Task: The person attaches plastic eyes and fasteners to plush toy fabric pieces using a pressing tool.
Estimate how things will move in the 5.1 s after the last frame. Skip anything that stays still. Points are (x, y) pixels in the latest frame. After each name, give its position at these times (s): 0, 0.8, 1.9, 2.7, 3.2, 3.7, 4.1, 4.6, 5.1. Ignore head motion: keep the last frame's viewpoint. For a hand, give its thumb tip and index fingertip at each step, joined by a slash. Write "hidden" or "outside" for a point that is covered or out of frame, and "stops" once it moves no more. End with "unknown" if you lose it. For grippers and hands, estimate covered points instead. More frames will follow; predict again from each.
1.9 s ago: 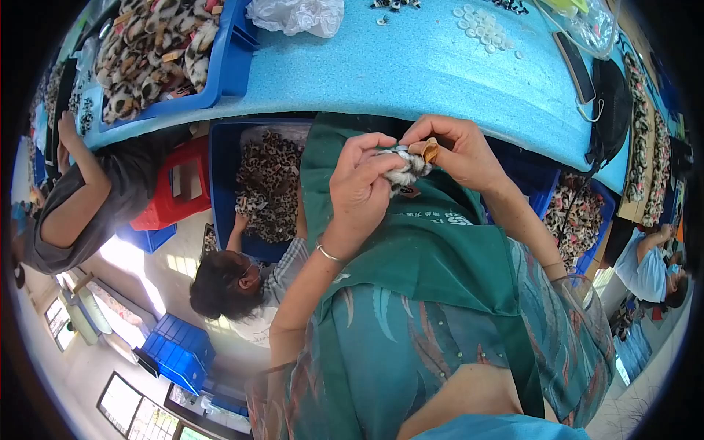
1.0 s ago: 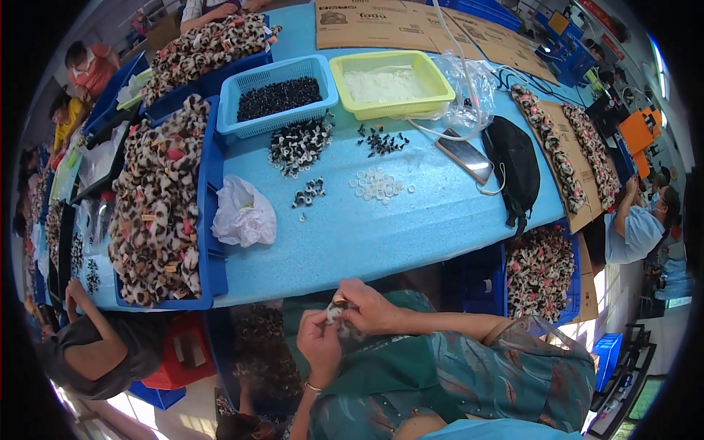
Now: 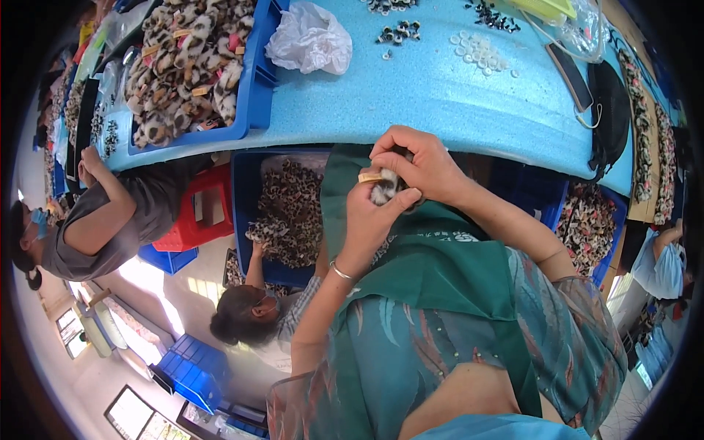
leopard-print plush toy skin: (384, 186) (398, 173) (397, 175) (412, 187) (407, 183) (421, 189) (417, 186) (410, 189) (415, 185)
clear plastic washer: (514, 74) (514, 74) (514, 74) (514, 74) (514, 74) (519, 73) (430, 144) (408, 169) hidden
left hand: (416, 190)/(402, 179) (385, 173)/(381, 160) (401, 177)/(396, 164) (422, 196)/(410, 180) (412, 186)/(401, 169) (414, 194)/(417, 178) (414, 195)/(423, 182) (407, 191)/(411, 179) (403, 191)/(405, 173)
right hand: (382, 158)/(381, 156) (387, 43)/(385, 37) (419, 179)/(422, 168) (431, 170)/(423, 162) (425, 182)/(427, 173) (517, 75)/(516, 67) (433, 145)/(431, 139) (421, 176)/(413, 164) (422, 178)/(411, 168)

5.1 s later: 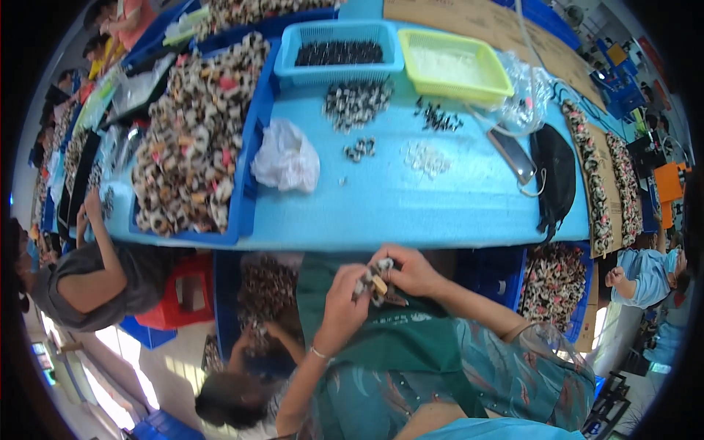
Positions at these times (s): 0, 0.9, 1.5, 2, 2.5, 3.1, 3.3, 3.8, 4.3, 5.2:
leopard-print plush toy skin: (376, 280) (369, 282) (370, 285) (371, 288) (364, 285) (321, 292) (271, 288) hidden hidden hidden
leopard-print plush toy skin: hidden hidden hidden hidden hidden hidden hidden (246, 85) (245, 99) (334, 265)
left hand: (366, 287)/(366, 272) (357, 285)/(358, 274) (367, 281)/(359, 270) (346, 271)/(358, 265) (345, 272)/(356, 267) (301, 290)/(306, 288) (277, 293)/(274, 293) (296, 301)/(281, 293) (309, 272)/(294, 258) (340, 273)/(333, 254)
right hand: (383, 274)/(373, 266) (370, 274)/(368, 269) (381, 263)/(377, 267) (376, 257)/(372, 256) (372, 282)/(367, 269) (345, 266)/(339, 260) (346, 238)/(341, 234) (262, 85)/(258, 74) (271, 78)/(255, 76) (355, 261)/(353, 250)

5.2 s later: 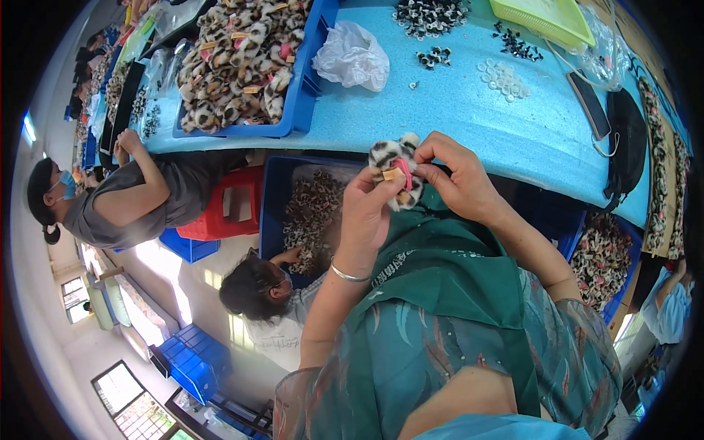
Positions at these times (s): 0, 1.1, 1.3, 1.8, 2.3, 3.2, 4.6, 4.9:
leopard-print plush toy skin: (396, 172) (387, 161) (396, 174) (418, 198) (413, 188) (415, 187) (441, 203) (445, 213)
black plastic toy eye: hidden hidden hidden hidden (455, 55) (423, 182) hidden hidden
left hand: (401, 181)/(396, 160) (383, 173)/(369, 149) (394, 186)/(377, 147) (423, 202)/(413, 183) (402, 176)/(403, 167) (414, 182)/(411, 175) (433, 202)/(430, 192) (430, 206)/(433, 191)
right hand: (419, 171)/(419, 159) (403, 190)/(388, 176) (430, 181)/(410, 173) (455, 87)/(453, 85) (457, 54)/(456, 46) (431, 188)/(432, 175) (448, 203)/(445, 193) (512, 109)/(513, 102)

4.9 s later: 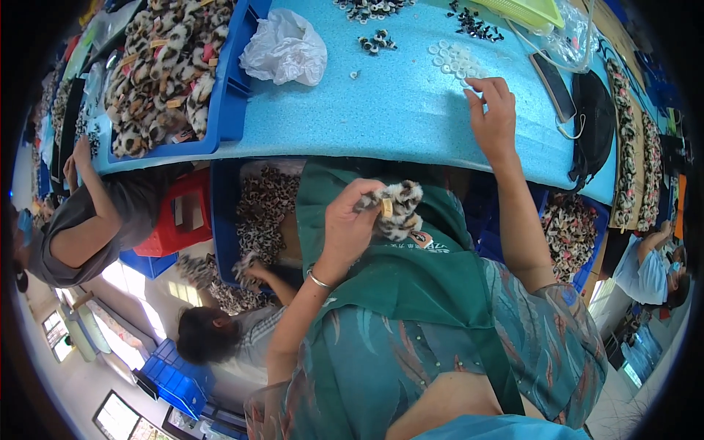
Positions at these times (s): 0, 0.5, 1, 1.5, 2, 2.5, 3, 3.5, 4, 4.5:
leopard-print plush toy skin: (396, 210) (392, 217) (388, 220) (382, 219) (383, 218) (389, 219) (377, 217) (375, 216) (379, 224) (368, 212)
clear plastic washer: (465, 84) (436, 126) (401, 175) (374, 196) (377, 197) hidden hidden hidden hidden hidden
left hand: (379, 204)/(381, 189) (385, 211)/(383, 196) (365, 222)/(386, 210) (373, 217)/(388, 210) (369, 212)/(384, 202) (372, 222)/(365, 214) (363, 213)/(357, 213) (357, 207)/(351, 189) (373, 224)/(380, 200) (370, 217)/(366, 187)
right hand: (467, 93)/(467, 85) (441, 154)/(449, 115) (406, 177)/(407, 171) (382, 191)/(378, 190) (388, 196)/(381, 194) (385, 217)/(376, 201) (372, 215)/(370, 198) (363, 200)/(364, 190) (370, 191)/(368, 190) (377, 205)/(379, 192)

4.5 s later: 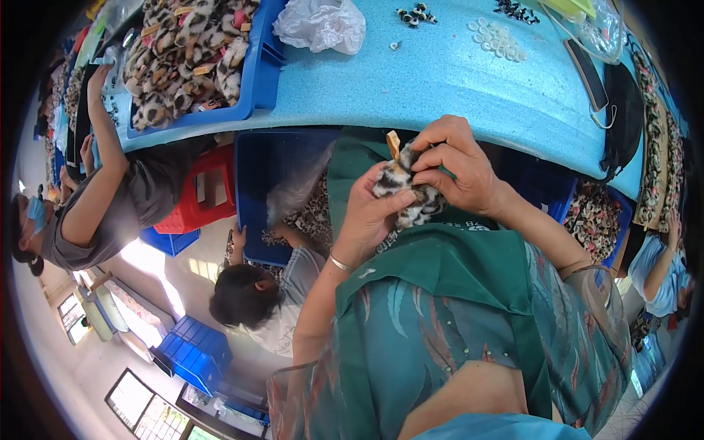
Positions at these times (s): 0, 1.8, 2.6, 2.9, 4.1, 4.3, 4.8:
leopard-print plush toy skin: (409, 187) (406, 182) (405, 182) (410, 182) (428, 176) (426, 173) (416, 175)
clear plastic washer: hidden hidden hidden hidden hidden (479, 39) (407, 160)
left hand: (411, 192)/(406, 162) (391, 170)/(400, 156) (393, 178)/(392, 166) (402, 195)/(395, 178) (401, 189)/(415, 182) (402, 185)/(415, 182) (397, 185)/(411, 179)
right hand: (419, 180)/(422, 167) (409, 150)/(402, 134) (416, 190)/(415, 176) (418, 193)/(414, 170) (480, 27)/(478, 19) (473, 26)/(470, 18) (418, 155)/(410, 153)

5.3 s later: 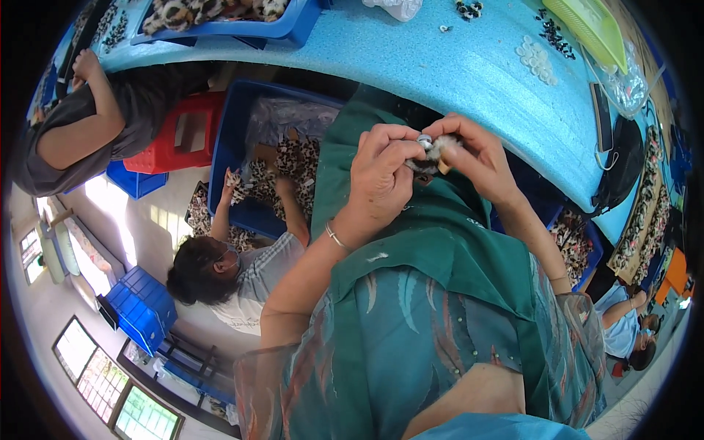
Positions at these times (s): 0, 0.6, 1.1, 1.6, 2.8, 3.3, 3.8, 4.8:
leopard-print plush toy skin: (432, 155) (433, 156) (437, 166) (435, 166) (426, 145) (431, 143) (440, 131) (439, 172)
black plastic toy eye: hidden hidden hidden hidden hidden (476, 11) (446, 137) hidden
left hand: (405, 157)/(421, 151) (415, 150)/(425, 137) (422, 156)/(420, 149) (420, 146)/(424, 131) (420, 148)/(416, 127) (420, 129)/(421, 115) (425, 129)/(423, 111) (435, 179)/(444, 162)
right hand: (440, 151)/(431, 136) (433, 154)/(433, 132) (436, 155)/(438, 139) (441, 134)/(440, 130) (479, 45)/(479, 42) (481, 14)/(481, 11) (461, 139)/(461, 125) (445, 168)/(459, 166)

